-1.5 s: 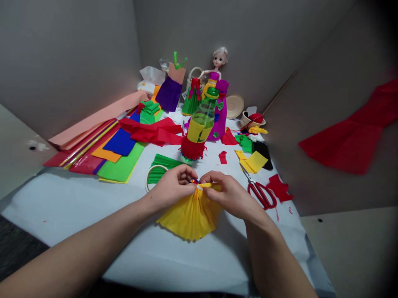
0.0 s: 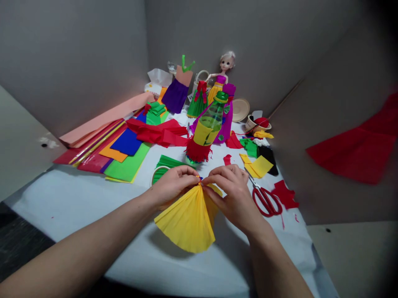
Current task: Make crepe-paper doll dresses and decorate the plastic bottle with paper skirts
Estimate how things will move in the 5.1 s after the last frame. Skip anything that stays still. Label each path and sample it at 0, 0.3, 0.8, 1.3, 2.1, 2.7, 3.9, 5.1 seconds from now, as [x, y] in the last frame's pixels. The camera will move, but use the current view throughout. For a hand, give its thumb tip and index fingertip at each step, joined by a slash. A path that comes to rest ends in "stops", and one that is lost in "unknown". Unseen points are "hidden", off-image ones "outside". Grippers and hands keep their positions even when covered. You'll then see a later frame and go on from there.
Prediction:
yellow pleated paper dress: [190, 218] [189, 217] [190, 218] [195, 221] [189, 217] [189, 217] [202, 214] [202, 215]
left hand: [202, 180]/[198, 178] [203, 180]/[198, 178] [202, 179]/[199, 178] [204, 186]/[205, 182] [199, 193]/[202, 181] [199, 191]/[201, 179] [204, 185]/[202, 185] [202, 186]/[203, 188]
right hand: [205, 185]/[203, 185] [205, 185]/[204, 185] [207, 185]/[206, 185] [211, 196]/[208, 186] [204, 196]/[205, 184] [204, 195]/[205, 182] [209, 191]/[211, 177] [209, 192]/[210, 178]

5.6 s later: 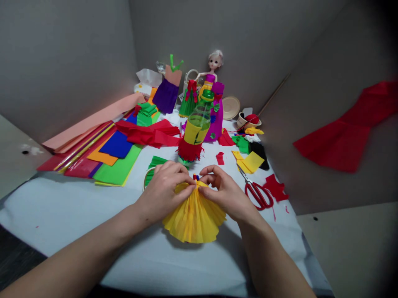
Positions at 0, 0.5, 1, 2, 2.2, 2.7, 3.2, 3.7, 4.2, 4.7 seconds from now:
left hand: [193, 184]/[194, 186] [193, 185]/[194, 186] [193, 184]/[194, 186] [193, 184]/[193, 186] [193, 184]/[193, 186] [193, 185]/[193, 187] [190, 182]/[189, 186] [175, 164]/[176, 168] [176, 165]/[176, 169] [181, 166]/[181, 168]
right hand: [199, 189]/[202, 176] [200, 189]/[202, 176] [200, 189]/[202, 176] [200, 189]/[202, 176] [199, 189]/[202, 176] [199, 189]/[202, 176] [199, 191]/[201, 176] [200, 190]/[202, 177] [204, 186]/[206, 175] [205, 183]/[206, 173]

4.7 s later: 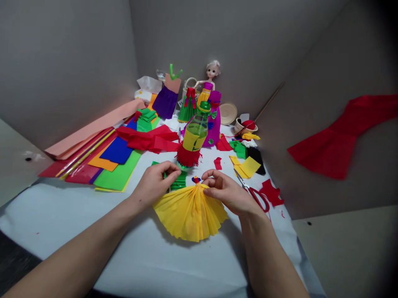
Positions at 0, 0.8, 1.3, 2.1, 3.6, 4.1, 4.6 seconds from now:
yellow pleated paper dress: [192, 212] [205, 233] [184, 212] [285, 140] [303, 112] [307, 110] [312, 108]
small white tape backing strip: [183, 172] [179, 180] [177, 185] stops
left hand: [179, 172]/[179, 174] [195, 196]/[195, 196] [195, 196]/[199, 198] [201, 197]/[206, 193] [196, 189]/[199, 188] [198, 193]/[201, 190] [198, 195]/[201, 191]
right hand: [202, 189]/[204, 179] [214, 178]/[205, 178] [203, 187]/[200, 174] [301, 121]/[313, 115] [328, 73]/[327, 92] unknown

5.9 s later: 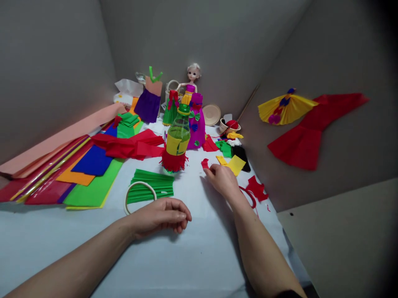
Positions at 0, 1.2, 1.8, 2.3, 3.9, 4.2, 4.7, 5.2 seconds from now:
green plastic bottle with paper trim: [177, 142] [177, 142] [176, 142] [177, 140] [223, 113] [231, 107] [194, 132] [189, 135]
right hand: [206, 169]/[210, 176] [203, 150]/[205, 146] [175, 123]/[181, 115] [177, 122]/[176, 118] [227, 98]/[229, 100] [240, 89]/[240, 89] [200, 110]/[199, 108] [192, 113]/[193, 107]

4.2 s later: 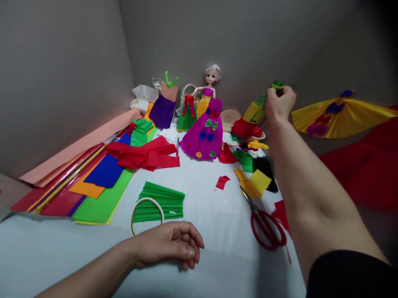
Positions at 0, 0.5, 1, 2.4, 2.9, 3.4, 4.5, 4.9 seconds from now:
green plastic bottle with paper trim: [255, 113] [210, 148] [204, 149] stops
red paper dress with green bow: [228, 155] [228, 155] [228, 155] hidden [257, 123] [269, 149] [196, 259] [186, 248]
thin rubber band: hidden hidden hidden hidden hidden [265, 145] [200, 249] [190, 234]
left hand: [198, 256]/[201, 249] [198, 257]/[201, 250] [198, 273]/[202, 256] outside/[208, 288] outside/[207, 285] outside/[207, 281] [188, 220]/[195, 213] [187, 214]/[188, 210]
right hand: [269, 92]/[268, 92] [220, 124]/[218, 121] [209, 127]/[210, 118] unknown

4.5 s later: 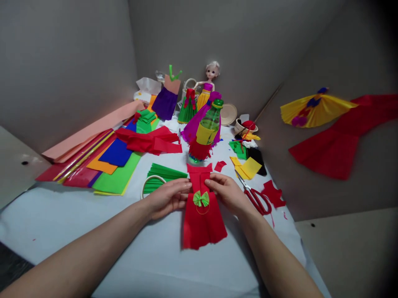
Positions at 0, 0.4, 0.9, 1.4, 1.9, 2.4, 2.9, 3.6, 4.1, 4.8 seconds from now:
red paper dress with green bow: [202, 207] [194, 199] [191, 193] [192, 192] [197, 201] [191, 213] [198, 212] [210, 208] [210, 217] [210, 217]
white tape roll: [154, 189] [154, 189] [154, 189] [154, 189] [154, 189] [154, 189] [154, 189] [154, 188] [165, 179] [183, 180]
green pleated paper: [164, 176] [164, 176] [164, 176] [164, 176] [164, 176] [164, 176] [164, 176] [164, 176] [180, 180] [168, 175]
thin rubber band: [203, 208] [195, 197] [193, 192] [208, 181] hidden hidden hidden hidden hidden hidden
left hand: [194, 186]/[199, 183] [192, 182]/[193, 181] [189, 177]/[187, 178] [189, 177]/[186, 179] [191, 185]/[192, 182] [194, 200]/[200, 198] [205, 203]/[210, 206] [158, 198]/[157, 202] [166, 185]/[162, 188] [186, 188]/[183, 191]
right hand: [205, 180]/[206, 182] [207, 181]/[209, 178] [197, 191]/[199, 193] [215, 180]/[215, 183] [230, 166]/[229, 163] [201, 190]/[187, 189] [222, 185]/[214, 186] [211, 178]/[219, 182] [219, 175]/[221, 178] [191, 198]/[186, 190]

